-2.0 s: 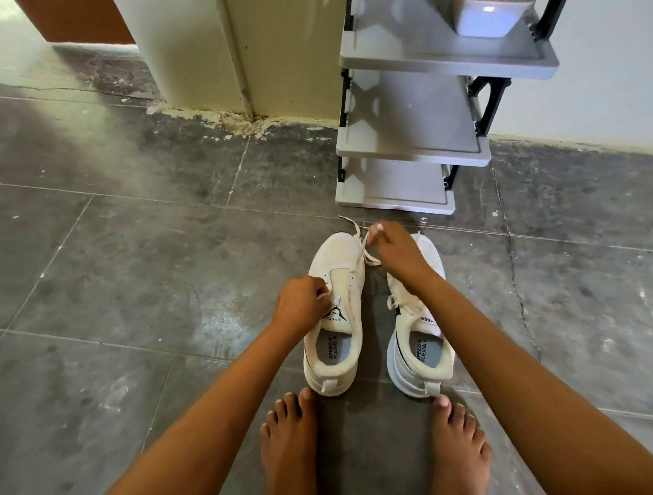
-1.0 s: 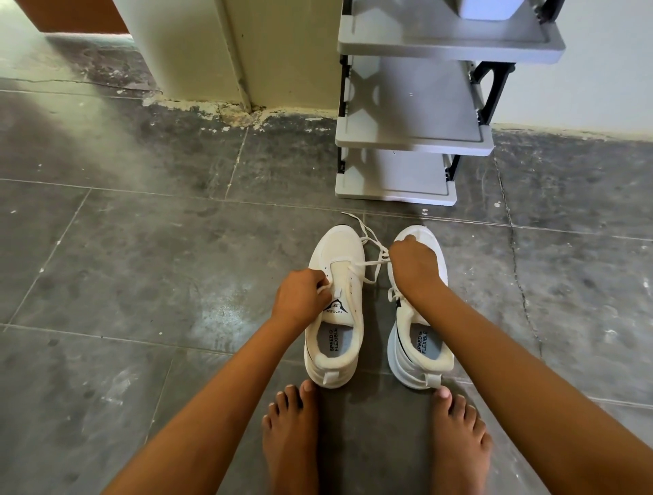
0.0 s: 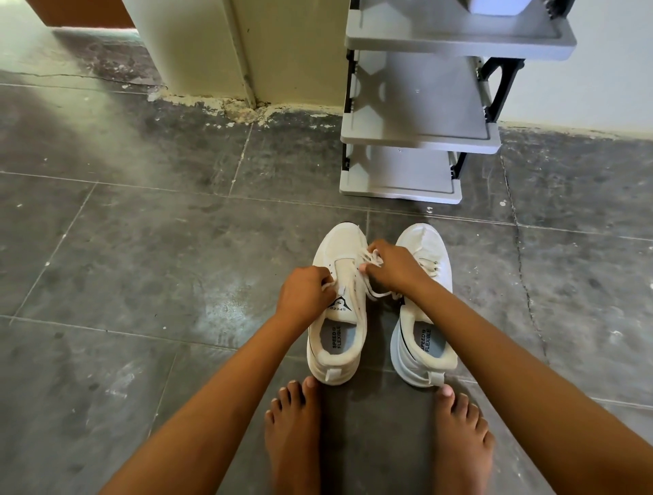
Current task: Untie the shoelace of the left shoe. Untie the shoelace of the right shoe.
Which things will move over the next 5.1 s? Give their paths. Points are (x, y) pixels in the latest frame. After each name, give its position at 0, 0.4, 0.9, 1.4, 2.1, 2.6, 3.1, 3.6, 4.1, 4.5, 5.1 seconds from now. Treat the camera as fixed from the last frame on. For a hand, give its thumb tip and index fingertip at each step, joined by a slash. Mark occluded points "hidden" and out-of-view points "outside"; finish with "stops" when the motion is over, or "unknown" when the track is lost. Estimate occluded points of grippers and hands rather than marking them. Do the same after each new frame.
white shoelace: (371, 265) (366, 261) (368, 260) (377, 251) (386, 234) (423, 239) (616, 287) outside (605, 291) (616, 301) (616, 301)
white shoelace: (428, 268) (428, 268) (428, 268) (428, 268) (428, 268) (428, 268) (428, 268) (428, 268) (428, 268) (428, 268) (426, 292)
left hand: (328, 285)/(326, 288) (328, 285)/(325, 288) (328, 286)/(326, 288) (329, 286)/(326, 290) (320, 283)/(314, 290) (343, 267)/(331, 254) (468, 251)/(463, 237) (512, 268)/(512, 261) (485, 269)/(487, 264) (426, 269)/(426, 259) (424, 309)/(417, 287)
right hand: (359, 264)/(368, 249) (365, 252)/(366, 253) (361, 246)/(361, 241) (380, 234)/(380, 233) (386, 202)/(381, 209) (414, 208)/(409, 218) (603, 215)/(601, 232) outside (611, 287)/(610, 278) (493, 291)/(493, 274) (435, 311)/(441, 288)

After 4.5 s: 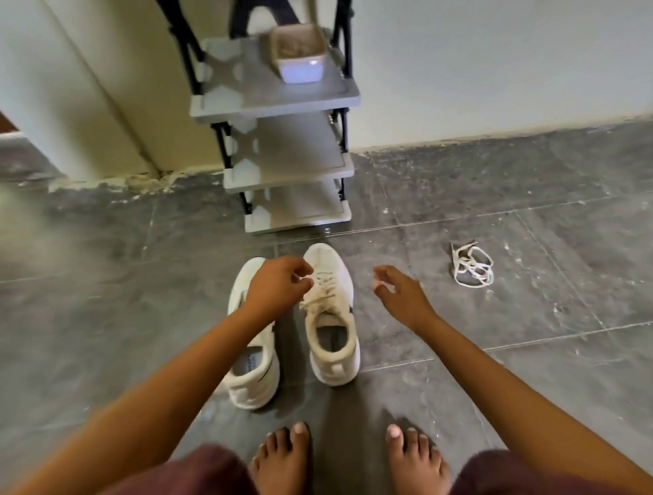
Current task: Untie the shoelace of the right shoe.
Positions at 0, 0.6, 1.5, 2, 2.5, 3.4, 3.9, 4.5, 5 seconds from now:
white shoelace: (323, 291) (329, 300) (328, 296) (329, 301) (329, 294) (329, 296) (335, 298) stops
left hand: (310, 279)/(311, 271) (325, 315)/(318, 298) (321, 308)/(319, 294) (310, 316)/(306, 310) (320, 310)/(318, 301) (323, 320)/(311, 304) (321, 315)/(324, 301) (331, 294)/(324, 290) (339, 297)/(328, 302)
right hand: (373, 283)/(373, 270) (335, 313)/(337, 293) (350, 313)/(362, 282) (353, 313)/(352, 300) (342, 321)/(345, 292) (342, 291)/(348, 295) (345, 325)/(346, 297) (345, 322)/(342, 297) (346, 324)/(341, 299)

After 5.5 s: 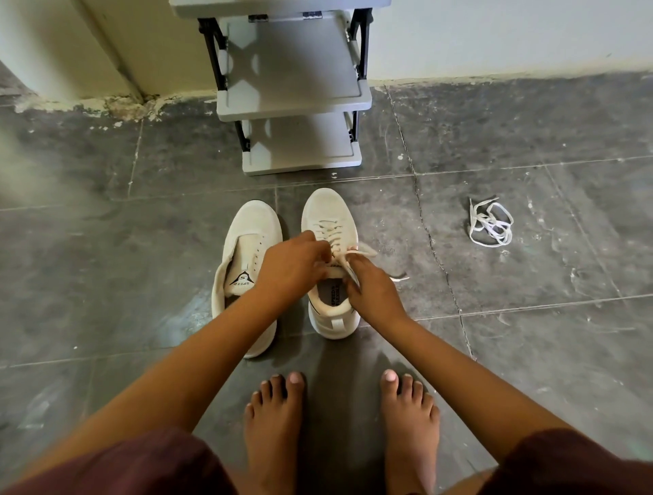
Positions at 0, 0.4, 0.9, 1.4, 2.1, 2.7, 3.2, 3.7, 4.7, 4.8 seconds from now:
white shoelace: (338, 247) (340, 251) (336, 244) (334, 242) (328, 243) (327, 244) (326, 240) (322, 241) stops
left hand: (331, 263)/(328, 254) (362, 229)/(351, 235) (328, 256)/(331, 246) (322, 243)/(317, 241) (321, 268)/(311, 261) (325, 266)/(314, 252) (324, 264)/(315, 258) (323, 262)/(312, 263) (315, 259)/(303, 269) (313, 259)/(304, 268)
right hand: (349, 280)/(344, 253) (348, 275)/(343, 252) (344, 273)/(350, 250) (347, 271)/(348, 244) (337, 266)/(333, 261) (339, 270)/(334, 259) (320, 235)/(320, 223) (330, 255)/(331, 253) (320, 266)/(324, 260) (317, 267)/(321, 260)

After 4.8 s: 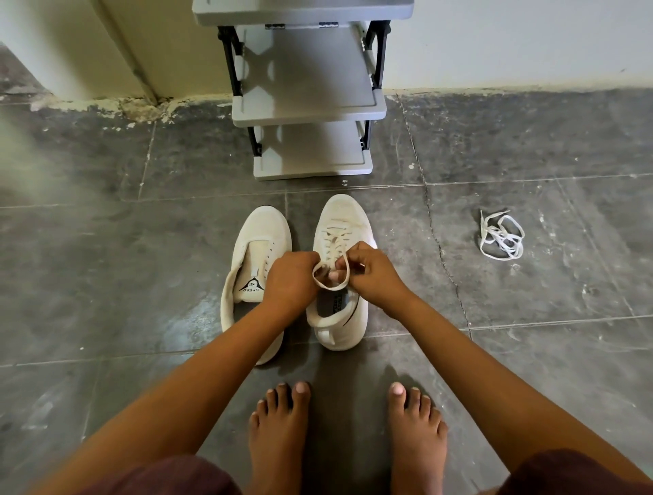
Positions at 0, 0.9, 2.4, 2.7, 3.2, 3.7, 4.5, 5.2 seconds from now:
white shoelace: (334, 255) (344, 262) (344, 261) (342, 261) (316, 247) (346, 254) stops
left hand: (324, 268)/(314, 277) (331, 267)/(323, 275) (331, 269)/(322, 277) (332, 270)/(322, 279) (333, 272)/(321, 274) (342, 274)/(326, 265) (329, 268)/(323, 262) (332, 264)/(326, 255)
right hand: (328, 276)/(332, 270) (359, 273)/(358, 270) (361, 271)/(363, 274) (357, 274)/(356, 264) (319, 242)/(316, 237) (345, 281)/(355, 245) (364, 276)/(348, 256) (365, 272)/(364, 252)

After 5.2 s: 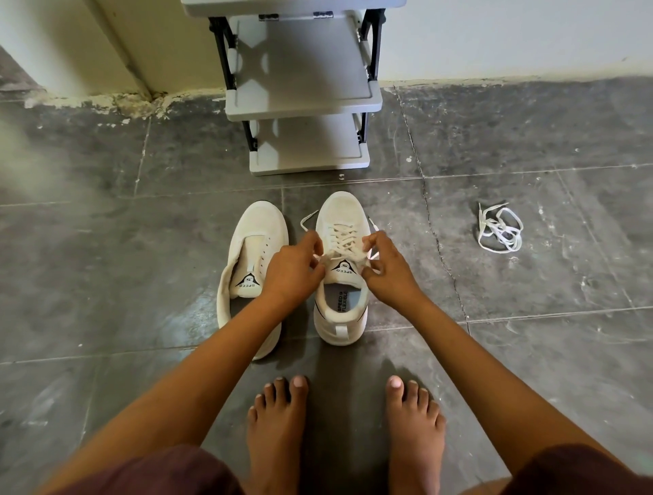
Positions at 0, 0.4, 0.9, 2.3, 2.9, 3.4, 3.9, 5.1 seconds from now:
left hand: (328, 258)/(322, 249) (332, 263)/(327, 256) (339, 259)/(342, 251) (336, 255)/(334, 245) (341, 258)/(339, 259) (333, 259)/(330, 262) (333, 260)/(328, 259) (325, 265)/(313, 248)
right hand: (362, 265)/(360, 246) (356, 277)/(358, 251) (353, 276)/(353, 255) (352, 277)/(347, 253) stops

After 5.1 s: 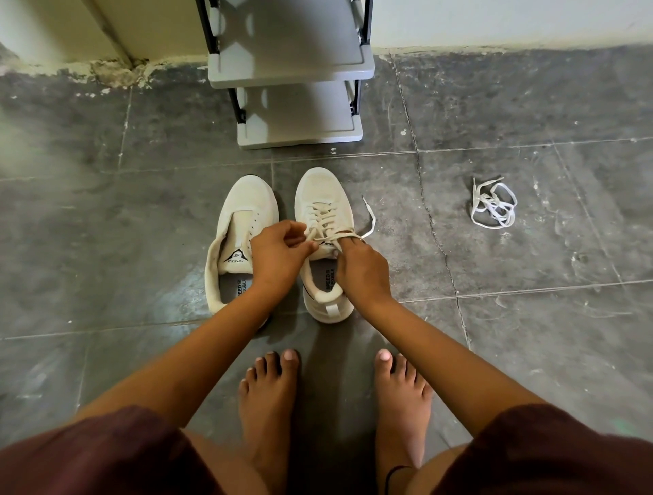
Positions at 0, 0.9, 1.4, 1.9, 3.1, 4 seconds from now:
white shoelace: (326, 229) (343, 228) (326, 221) (323, 220) (321, 221) (309, 212)
left hand: (315, 240)/(303, 223) (337, 217)/(332, 215) (311, 236)/(302, 230) (311, 234)/(304, 238) (309, 240)/(304, 244) (317, 243)/(308, 247)
right hand: (344, 250)/(336, 233) (342, 250)/(335, 233) (332, 245)/(346, 217) (343, 251)/(330, 236) (329, 249)/(324, 236) (307, 217)/(315, 219)

